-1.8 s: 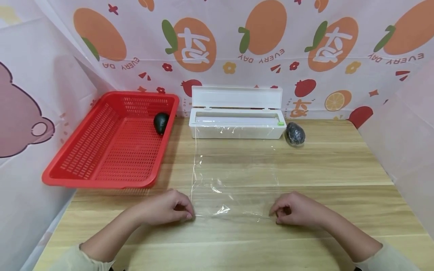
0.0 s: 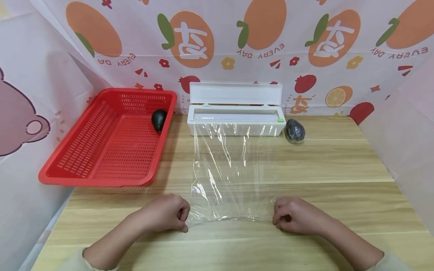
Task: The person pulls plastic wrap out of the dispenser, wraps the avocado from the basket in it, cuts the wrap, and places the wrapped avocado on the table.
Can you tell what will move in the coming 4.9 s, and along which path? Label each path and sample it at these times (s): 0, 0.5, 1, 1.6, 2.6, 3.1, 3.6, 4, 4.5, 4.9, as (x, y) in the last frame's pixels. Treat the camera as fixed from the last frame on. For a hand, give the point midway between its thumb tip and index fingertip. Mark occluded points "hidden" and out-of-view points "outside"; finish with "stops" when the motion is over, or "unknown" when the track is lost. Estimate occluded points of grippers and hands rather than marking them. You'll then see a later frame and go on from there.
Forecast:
dark green avocado: (159, 120) (159, 120) (159, 120) (159, 120) (159, 120) (158, 124) (153, 125) (148, 125) (154, 99) (190, 114)
left hand: (171, 228) (198, 173) (199, 166) (197, 162) (150, 119) (148, 123) unknown
right hand: (264, 227) (254, 189) (251, 164) (258, 208) (260, 213) stops

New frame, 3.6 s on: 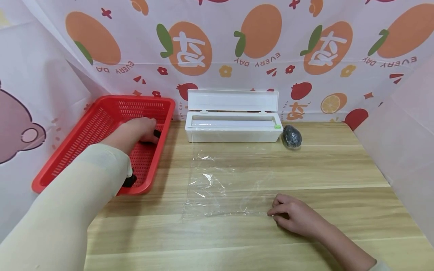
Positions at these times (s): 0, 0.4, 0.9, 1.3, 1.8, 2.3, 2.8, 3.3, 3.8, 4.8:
clear plastic wrap sheet: (232, 178) (232, 178) (232, 178) (232, 178) (232, 178) (232, 178) (232, 178) (240, 180) (235, 175) (233, 169)
dark green avocado: (150, 131) (146, 131) (152, 105) (188, 120) (231, 172) (235, 186) (235, 185) (234, 183) stops
right hand: (259, 219) (260, 216) (261, 219) (261, 219) (260, 218) (260, 218) (245, 215) (232, 214) (233, 198) (224, 184)

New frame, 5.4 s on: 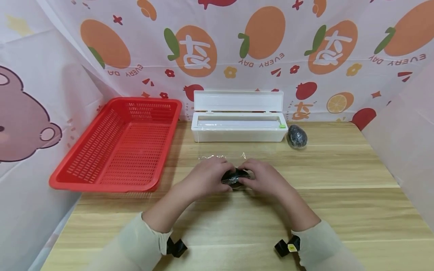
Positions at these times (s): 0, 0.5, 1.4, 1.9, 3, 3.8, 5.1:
clear plastic wrap sheet: (235, 163) (235, 159) (235, 156) (232, 154) (231, 156) (232, 154) (233, 152)
dark green avocado: (235, 178) (233, 176) (235, 175) (234, 172) (235, 170) (233, 166) (233, 164)
left hand: (221, 181) (215, 177) (225, 173) (225, 168) (222, 170) (222, 164) (220, 160)
right hand: (227, 176) (226, 174) (225, 171) (227, 171) (226, 170) (225, 168) (225, 165)

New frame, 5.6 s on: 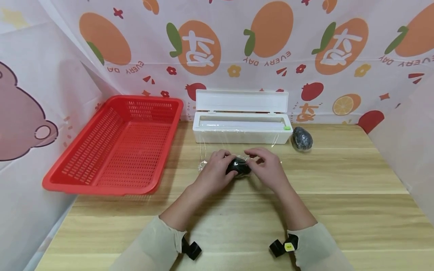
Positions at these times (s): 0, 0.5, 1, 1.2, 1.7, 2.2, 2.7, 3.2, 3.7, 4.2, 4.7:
dark green avocado: (237, 166) (236, 166) (236, 164) (235, 165) (236, 164) (236, 161) (236, 159) (238, 158) (236, 157) (236, 156) (238, 154)
left hand: (225, 166) (225, 165) (223, 162) (221, 158) (223, 164) (224, 160) (224, 156) (227, 149) (226, 155) (225, 153) (227, 150)
right hand: (232, 158) (236, 157) (229, 163) (229, 163) (230, 162) (234, 156) (226, 155) (225, 153) (234, 143) (236, 142) (230, 151)

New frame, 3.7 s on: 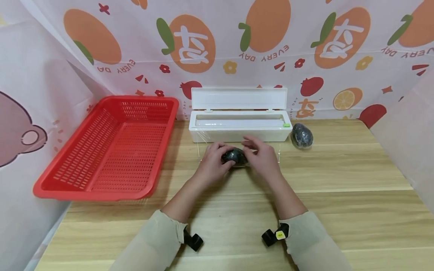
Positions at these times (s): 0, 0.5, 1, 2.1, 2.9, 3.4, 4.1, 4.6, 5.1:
dark green avocado: (234, 157) (234, 156) (236, 153) (233, 149) (233, 147) stops
left hand: (223, 156) (223, 153) (224, 150) (222, 149) (220, 145) (214, 137) (223, 146) stops
right hand: (232, 142) (234, 142) (227, 151) (224, 150) (226, 150) (226, 150) (236, 142) (234, 140) (229, 146)

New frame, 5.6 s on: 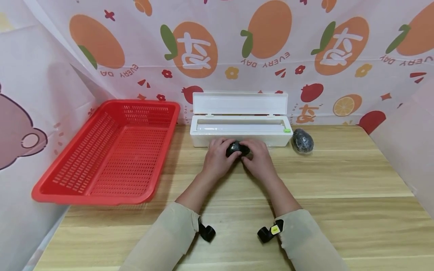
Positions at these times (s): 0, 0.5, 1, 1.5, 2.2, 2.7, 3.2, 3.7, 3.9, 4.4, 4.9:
clear plastic wrap sheet: (237, 145) (238, 147) (238, 147) (244, 147) (242, 147) (247, 148) (250, 149) stops
right hand: (230, 150) (231, 151) (234, 149) (244, 143) (239, 147) (247, 142) (266, 128) (271, 131) stops

